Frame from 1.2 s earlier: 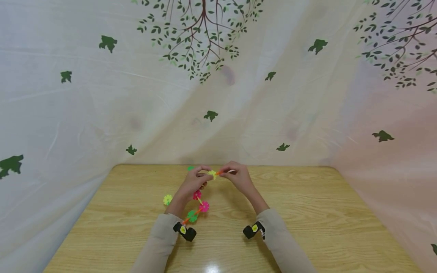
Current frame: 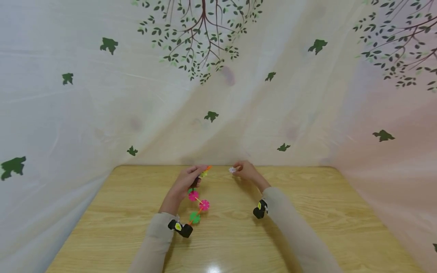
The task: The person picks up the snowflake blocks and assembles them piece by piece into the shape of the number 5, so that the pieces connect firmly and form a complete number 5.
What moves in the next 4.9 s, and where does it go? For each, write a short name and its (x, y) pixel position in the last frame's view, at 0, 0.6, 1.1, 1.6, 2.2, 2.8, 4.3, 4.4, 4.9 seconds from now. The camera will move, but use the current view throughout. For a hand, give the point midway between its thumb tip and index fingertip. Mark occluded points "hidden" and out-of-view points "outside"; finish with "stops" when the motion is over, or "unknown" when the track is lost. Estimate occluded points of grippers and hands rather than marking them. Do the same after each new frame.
orange snowflake block: (208, 168) (210, 169) (209, 171) (212, 172) (214, 172) (216, 176) hidden hidden hidden
white snowflake block: (232, 170) (234, 175) (227, 171) (219, 168) stops
left hand: (207, 168) (208, 172) (210, 172) (211, 174) (213, 172) (214, 174) (208, 169) stops
right hand: (234, 170) (235, 175) (228, 169) (219, 165) (220, 168) (218, 172) stops

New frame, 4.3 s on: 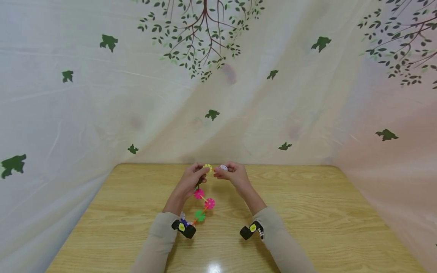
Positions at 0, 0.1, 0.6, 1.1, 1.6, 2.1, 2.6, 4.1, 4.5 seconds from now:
multicolored snowflake block chain: (204, 199) (205, 199) (207, 199) (197, 196) (192, 196) (191, 199) (199, 203) (206, 202) (207, 204)
white snowflake block: (223, 168) (224, 168) (223, 167) (210, 168) (201, 166) (199, 168) (205, 167) stops
green snowflake block: (193, 190) (193, 190) (193, 190) (193, 190) (193, 190) (203, 191) (214, 172) stops
left hand: (209, 168) (209, 168) (210, 168) (198, 166) (197, 165) (199, 169) (205, 168) stops
right hand: (217, 169) (218, 169) (218, 169) (211, 173) (196, 188) (202, 191) (216, 170) stops

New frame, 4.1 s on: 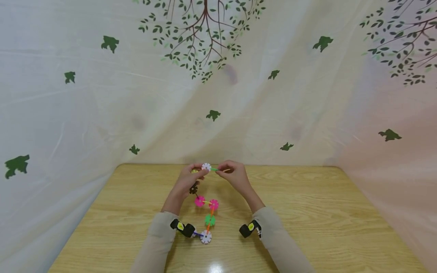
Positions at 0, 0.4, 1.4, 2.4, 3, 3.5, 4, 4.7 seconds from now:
multicolored snowflake block chain: (207, 202) (207, 205) (192, 200) (204, 204) (210, 208) (213, 210) (214, 211) (222, 200)
orange snowflake block: hidden hidden hidden hidden hidden hidden (207, 178) (220, 169)
white snowflake block: (206, 168) (207, 168) (188, 164) (199, 167) (206, 170) (209, 172) (213, 173) (226, 166)
green snowflake block: (214, 169) (214, 171) (195, 166) (205, 170) (214, 172) (216, 174) (218, 175) (232, 168)
green snowflake block: hidden (195, 168) (194, 170) (217, 177) (221, 173) (221, 174) (224, 176) (237, 171)
left hand: (208, 169) (208, 169) (190, 166) (204, 169) (212, 171) (215, 173) (210, 171) (194, 215)
right hand: (218, 170) (217, 171) (197, 173) (218, 175) (223, 171) (223, 172) (226, 172) (239, 167)

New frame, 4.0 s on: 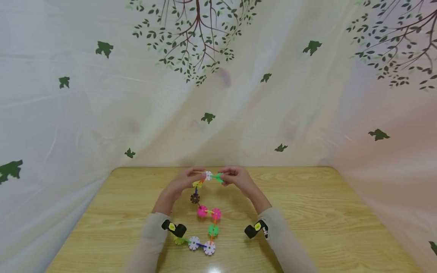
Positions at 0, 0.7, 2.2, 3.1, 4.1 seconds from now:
multicolored snowflake block chain: (210, 213) (217, 202) (212, 201) (211, 201) hidden
orange snowflake block: (203, 180) (215, 171) (239, 195) (239, 195) hidden
white snowflake block: (208, 175) (221, 168) (243, 199) (243, 200) hidden
green snowflake block: (214, 177) (227, 170) (244, 205) (243, 207) hidden
green snowflake block: (219, 177) (232, 173) (245, 212) (243, 213) hidden
left hand: (206, 173) (190, 217) (192, 177) (181, 190) unknown
right hand: (221, 174) (234, 169) (247, 212) (241, 187) unknown

